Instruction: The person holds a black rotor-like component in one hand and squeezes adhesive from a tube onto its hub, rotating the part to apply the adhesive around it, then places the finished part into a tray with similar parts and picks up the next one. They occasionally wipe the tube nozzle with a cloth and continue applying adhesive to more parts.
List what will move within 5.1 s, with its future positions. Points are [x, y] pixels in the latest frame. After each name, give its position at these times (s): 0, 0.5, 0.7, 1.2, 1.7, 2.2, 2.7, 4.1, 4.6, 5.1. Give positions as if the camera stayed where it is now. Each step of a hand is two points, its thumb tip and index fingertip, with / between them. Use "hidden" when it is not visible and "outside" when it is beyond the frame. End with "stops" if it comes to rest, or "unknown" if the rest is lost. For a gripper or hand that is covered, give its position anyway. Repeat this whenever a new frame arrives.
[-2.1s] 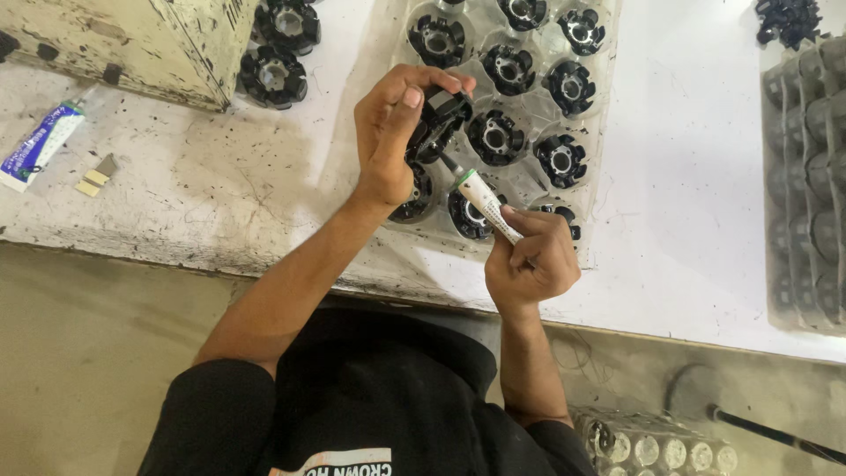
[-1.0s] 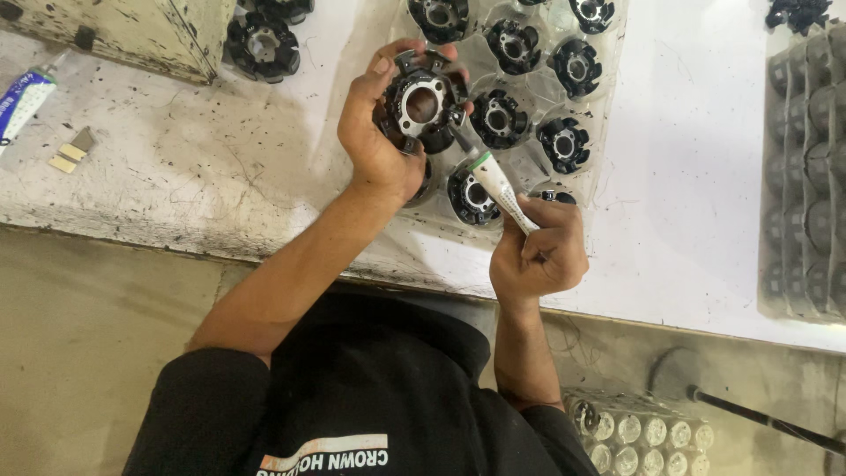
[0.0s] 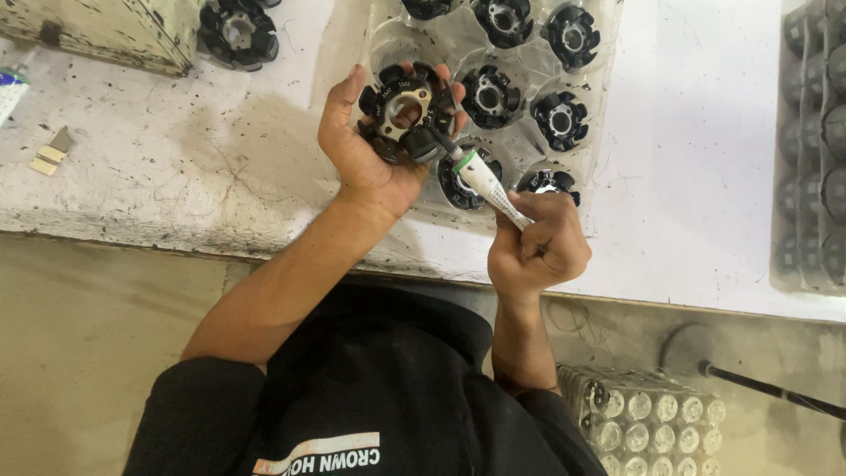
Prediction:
white adhesive tube with green collar: [484, 181] [550, 196] [558, 200] [600, 209] [535, 182] [500, 182] [488, 178] [500, 184] [499, 185] [590, 224]
black rotor part: [406, 112] [413, 68] stops
black rotor part: [489, 97] [489, 97] [489, 97] [495, 99] [431, 49] [447, 86] [443, 96] [418, 111] [419, 113] [496, 95]
left hand: [355, 70]/[408, 67] [423, 29]/[425, 24] [462, 57]/[463, 50] [503, 129]/[485, 98] [384, 53]/outside [420, 59]/[460, 28] [430, 72]/[458, 49] [374, 78]/[420, 68] [376, 73]/[426, 70] [513, 34]/[502, 41]
right hand: [498, 194]/[528, 243] [549, 210]/[580, 255] [559, 218]/[586, 262] [593, 229]/[618, 266] [532, 198]/[568, 236] [510, 196]/[538, 244] [515, 200]/[530, 243] [519, 199]/[539, 252] [515, 201]/[544, 253] [584, 244]/[606, 287]

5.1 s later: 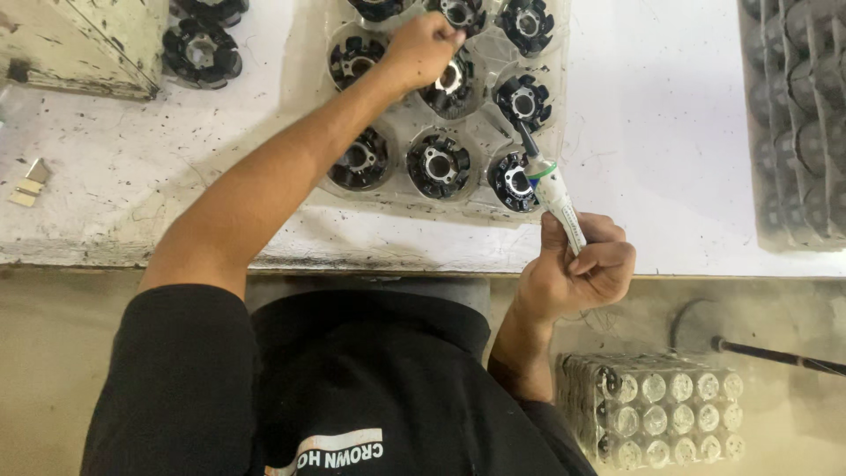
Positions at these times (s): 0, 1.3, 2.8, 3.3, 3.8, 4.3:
white adhesive tube with green collar: [554, 196] [513, 183] [468, 193] [477, 189] [473, 193] [504, 182]
black rotor part: [439, 165] [398, 95] [406, 114] [399, 120] [399, 128] [404, 116]
left hand: [467, 26]/[458, 35] [367, 101]/[396, 54] [413, 108]/[426, 73] [352, 93]/[394, 69] [358, 100]/[397, 85] [368, 79]/[409, 78]
right hand: [550, 215]/[577, 256] [515, 204]/[553, 226] [496, 214]/[512, 252] [493, 201]/[513, 247] [494, 208]/[513, 251] [512, 194]/[540, 234]

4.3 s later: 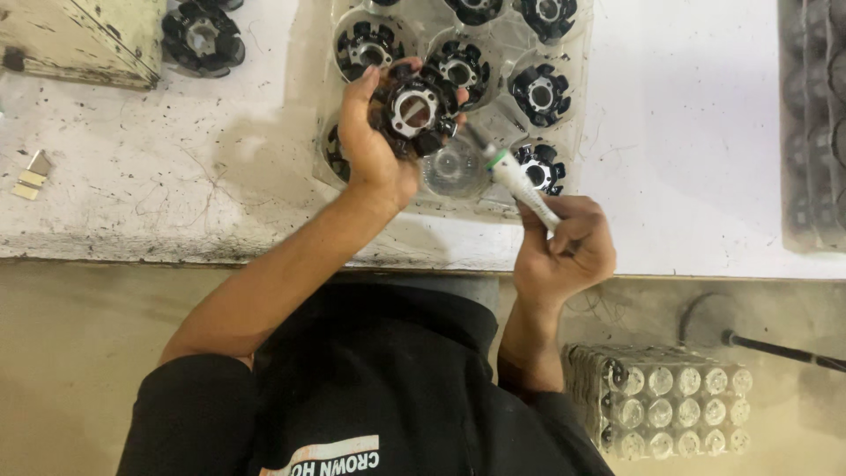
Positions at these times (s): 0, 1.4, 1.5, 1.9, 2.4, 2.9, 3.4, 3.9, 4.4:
white adhesive tube with green collar: [518, 182] [605, 199] [586, 196] [516, 189] [499, 206] [496, 204] [492, 198] stops
black rotor part: [414, 110] hidden hidden [458, 163] stops
black rotor part: [535, 173] [519, 191] [516, 176] [435, 89] [450, 114] [445, 123] [439, 114] [426, 123] [417, 125]
left hand: [376, 71]/[420, 70] [539, 231]/[515, 183] [527, 215]/[503, 127] [412, 99]/[443, 28] [435, 104]/[467, 67] [453, 118]/[477, 83] [420, 89]/[452, 66] [380, 89]/[424, 77] [377, 91]/[418, 84]
right hand: [526, 195]/[554, 239] [603, 219]/[623, 254] [585, 216]/[609, 246] [515, 212]/[552, 240] [504, 218]/[535, 263] [518, 227]/[537, 266] [513, 219]/[533, 257] [510, 202]/[532, 252] [504, 205]/[530, 254]

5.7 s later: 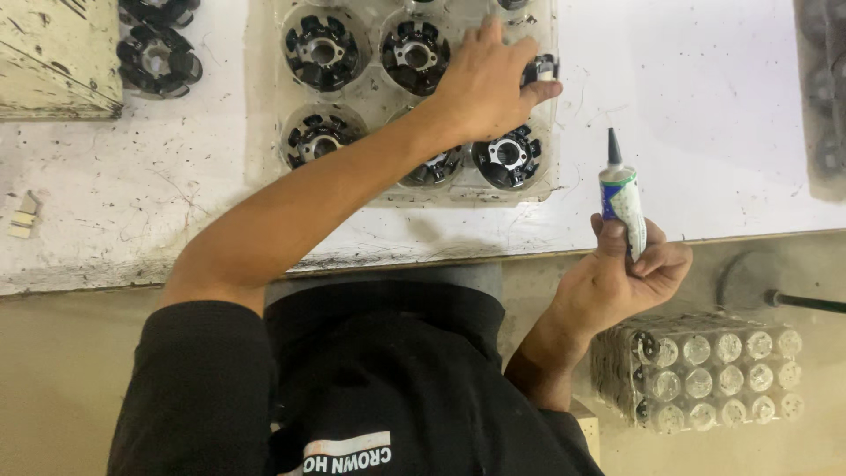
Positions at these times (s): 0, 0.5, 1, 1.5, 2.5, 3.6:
white adhesive tube with green collar: [623, 205] [491, 162] [437, 154] [441, 168] [432, 194] [439, 188]
black rotor part: [518, 71] [329, 49] [269, 58] [276, 87] [326, 136] [329, 134]
left hand: [554, 89]/[523, 62] [346, 81]/outside [216, 37]/[273, 8] [251, 58]/[318, 31] [320, 127]/[351, 91] [283, 110]/[336, 88]
right hand: [620, 219]/[643, 258] [492, 183]/[538, 206] [446, 172]/[492, 201] [449, 182]/[492, 222] [466, 210]/[483, 252] [462, 195]/[484, 244]

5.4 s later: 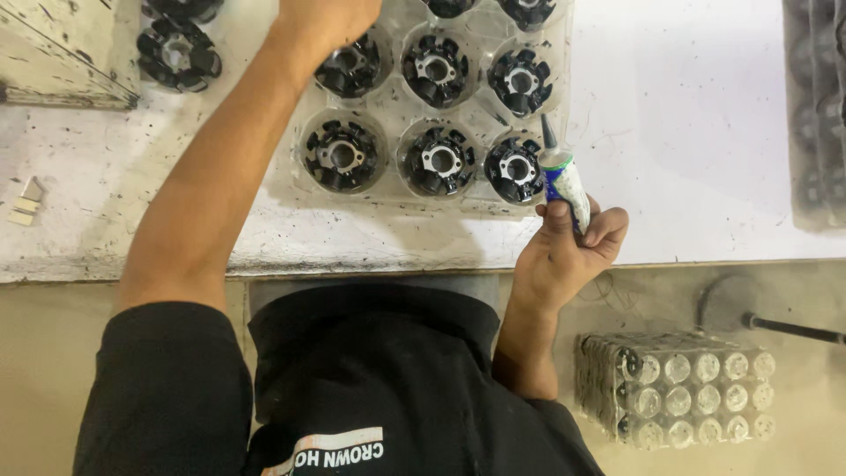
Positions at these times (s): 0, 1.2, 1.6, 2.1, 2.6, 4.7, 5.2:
white adhesive tube with green collar: [564, 185] [430, 188] [425, 194] [429, 195] [437, 185] [501, 224] [511, 197]
black rotor part: hidden [360, 115] [361, 125] [364, 120] [350, 122] outside outside
left hand: [391, 8]/outside [328, 107]/[354, 74] [335, 118]/[360, 89] [336, 115]/[360, 86] [291, 104]/[333, 73] unknown
right hand: [563, 206]/[590, 230] [449, 196]/[472, 235] [457, 216]/[472, 246] [460, 218]/[477, 248] [457, 202]/[482, 243] [504, 234]/[534, 272] [508, 219]/[543, 244]

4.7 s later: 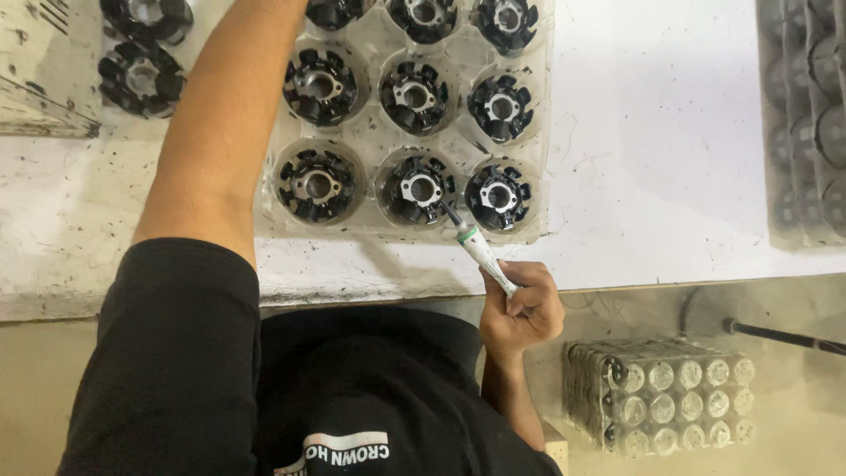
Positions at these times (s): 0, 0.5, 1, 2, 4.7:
white adhesive tube with green collar: [482, 254] [493, 226] [453, 232] [434, 241] [535, 244]
black rotor part: hidden [344, 44] [312, 133] [355, 167] hidden
right hand: [486, 264]/[516, 304] [490, 247]/[525, 273] [456, 247]/[496, 285] [461, 252]/[478, 306] [531, 257]/[553, 294]

